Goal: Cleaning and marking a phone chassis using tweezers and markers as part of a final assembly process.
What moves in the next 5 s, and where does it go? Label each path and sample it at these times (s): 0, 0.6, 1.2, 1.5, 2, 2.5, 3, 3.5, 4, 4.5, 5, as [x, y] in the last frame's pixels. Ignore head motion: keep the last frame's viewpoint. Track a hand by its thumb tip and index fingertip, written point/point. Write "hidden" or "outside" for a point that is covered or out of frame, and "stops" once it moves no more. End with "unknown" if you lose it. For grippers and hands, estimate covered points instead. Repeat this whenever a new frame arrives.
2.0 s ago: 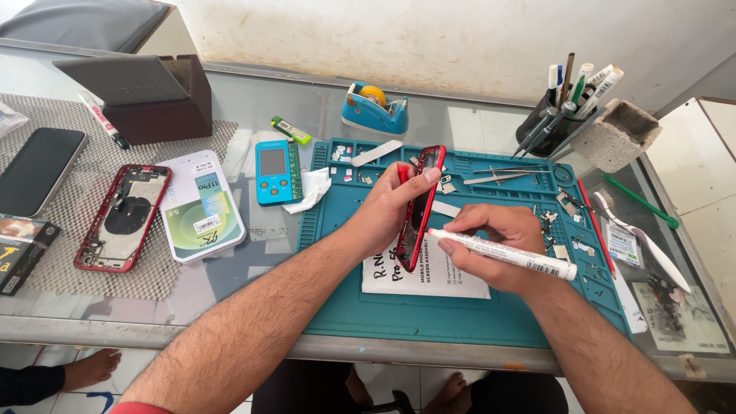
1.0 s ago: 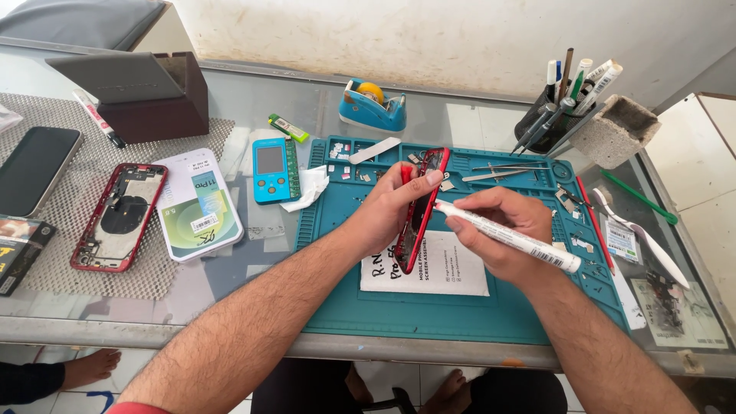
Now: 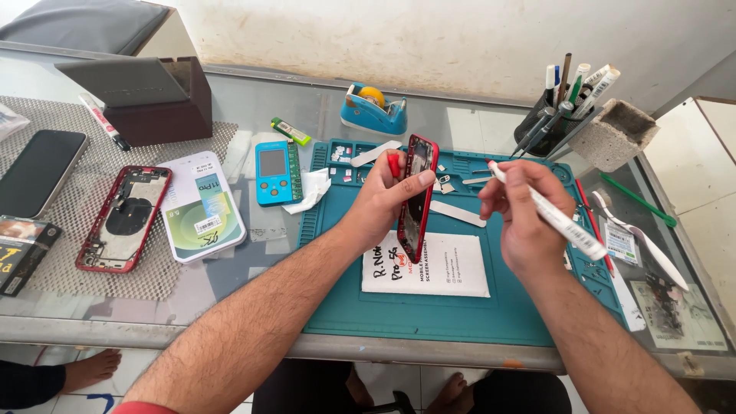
red phone chassis: [417, 200] [413, 200] [414, 201] [415, 202] [422, 207] [425, 210] stops
white marker with red tip: [547, 210] [524, 217] [528, 223] [525, 237] [536, 228] [521, 236] [520, 233] [523, 233] [523, 228] [522, 234] [527, 229]
red marker cap: [393, 164] [393, 164] [395, 163] [398, 164] [406, 170] [410, 172] stops
left hand: [431, 174]/[408, 167] [422, 168]/[406, 168] [424, 167]/[409, 169] [425, 170]/[410, 169] [435, 190]/[418, 173] [442, 201]/[426, 175] stops
right hand: [516, 172]/[502, 167] [477, 189]/[475, 172] [492, 190]/[472, 183] [479, 208]/[484, 194] [489, 201]/[498, 185] [468, 214]/[479, 197] [468, 211]/[477, 195] [473, 208]/[483, 190] [472, 207]/[483, 188] [470, 211]/[481, 195] [475, 204]/[485, 187]

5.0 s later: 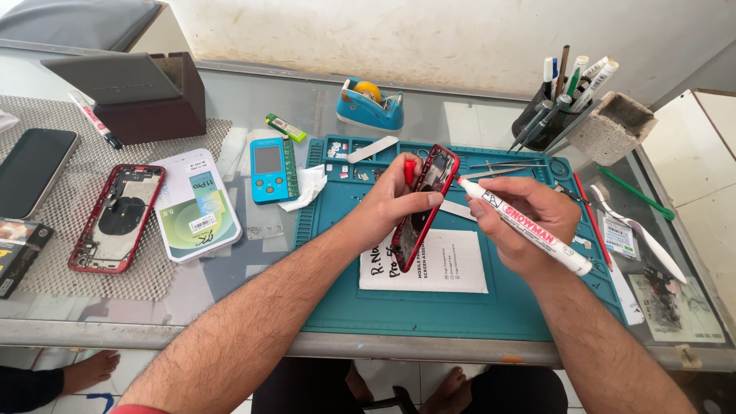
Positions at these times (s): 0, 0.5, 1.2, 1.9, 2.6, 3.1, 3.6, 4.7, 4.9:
red phone chassis: [424, 208] [425, 208] [409, 189] [399, 182] stops
white marker with red tip: [526, 225] [523, 229] [524, 240] [480, 244] stops
red marker cap: [409, 170] [410, 170] [388, 156] [376, 153] stops
left hand: [442, 200]/[425, 175] [443, 201]/[425, 175] [420, 167]/[406, 163] [408, 149]/[401, 155] stops
right hand: [473, 200]/[483, 183] [471, 204]/[480, 187] [458, 233]/[465, 221] [427, 239]/[428, 225] [426, 241]/[428, 227] [425, 240]/[427, 226] [428, 247]/[430, 233] stops

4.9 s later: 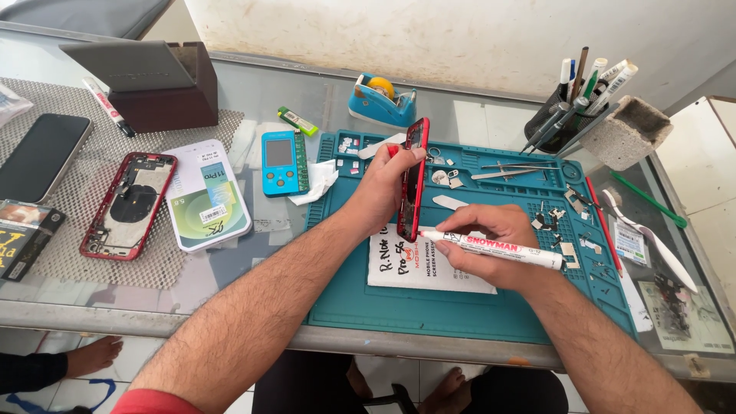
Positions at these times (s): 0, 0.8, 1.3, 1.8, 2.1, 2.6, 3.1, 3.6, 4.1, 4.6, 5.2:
white marker with red tip: [492, 247] [488, 254] [490, 253] [489, 253] [488, 255] [490, 253] [492, 254] [492, 256] [521, 233] [527, 224] [533, 218]
left hand: [426, 151]/[416, 155] [425, 150]/[416, 154] [424, 147]/[415, 154] [425, 145]/[416, 153] [425, 146]/[416, 153] [425, 146]/[416, 154] [428, 148]/[415, 155] [425, 147]/[418, 155] [423, 153]/[418, 148] [430, 167]/[421, 149] [410, 140]/[413, 152]
right hand: [439, 248]/[441, 232] [436, 252]/[438, 238] [439, 250]/[439, 236] [439, 250]/[440, 236] [438, 251]/[437, 237] [440, 249]/[440, 235] [441, 249]/[443, 234] [440, 250]/[442, 237] [469, 213]/[474, 195] [496, 194]/[478, 178] [518, 189]/[481, 175]

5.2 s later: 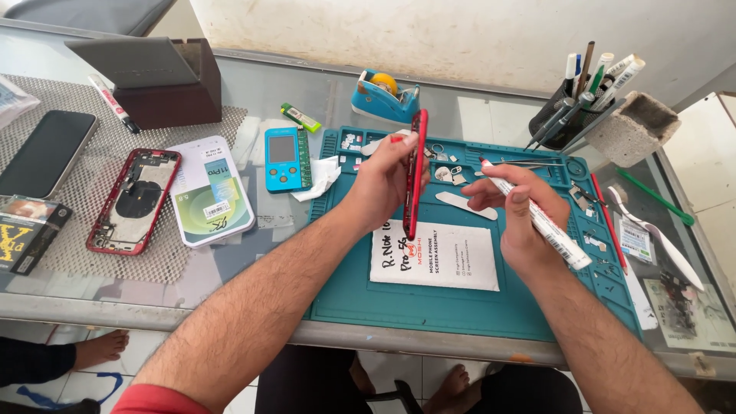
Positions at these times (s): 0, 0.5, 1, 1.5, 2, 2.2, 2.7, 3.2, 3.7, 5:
red phone chassis: [415, 175] [418, 182] [427, 191] [424, 183] [426, 184] [426, 187] [430, 202] [430, 236] [429, 237] [444, 195]
white marker with red tip: [536, 214] [522, 214] [538, 218] [536, 212] [530, 199] [526, 195] [530, 190] [526, 197] [525, 197] [558, 193]
red marker cap: [397, 139] [402, 141] [411, 151] [401, 145] [401, 154] [404, 156] [423, 171] [440, 200] [439, 199] [412, 156]
left hand: [413, 135]/[416, 148] [417, 137]/[424, 149] [434, 157]/[425, 158] [426, 147]/[416, 153] [435, 177]/[417, 164] [432, 180]/[417, 169] [431, 197]/[432, 183] [429, 231]/[452, 212] [431, 235]/[453, 212] [448, 194]/[429, 165]
right hand: [521, 185]/[484, 171] [476, 190]/[472, 171] [538, 203]/[498, 159] [508, 184]/[483, 169] [483, 182]/[489, 158] [476, 188]/[498, 150] [488, 180]/[509, 138] [506, 184]/[496, 149] [503, 189]/[493, 149] [525, 166]/[541, 138]

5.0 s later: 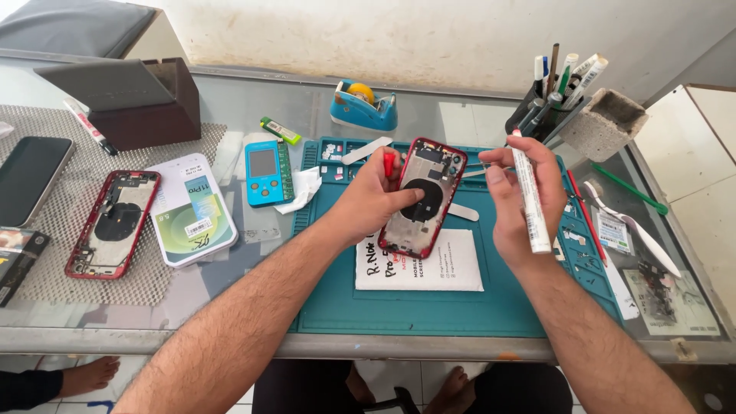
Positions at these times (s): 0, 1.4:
red phone chassis: [422, 199] [416, 176]
white marker with red tip: [529, 192] [472, 194]
left hand: [426, 198]/[406, 170] [411, 172]/[409, 147]
right hand: [495, 168]/[509, 139] [412, 225]/[470, 147]

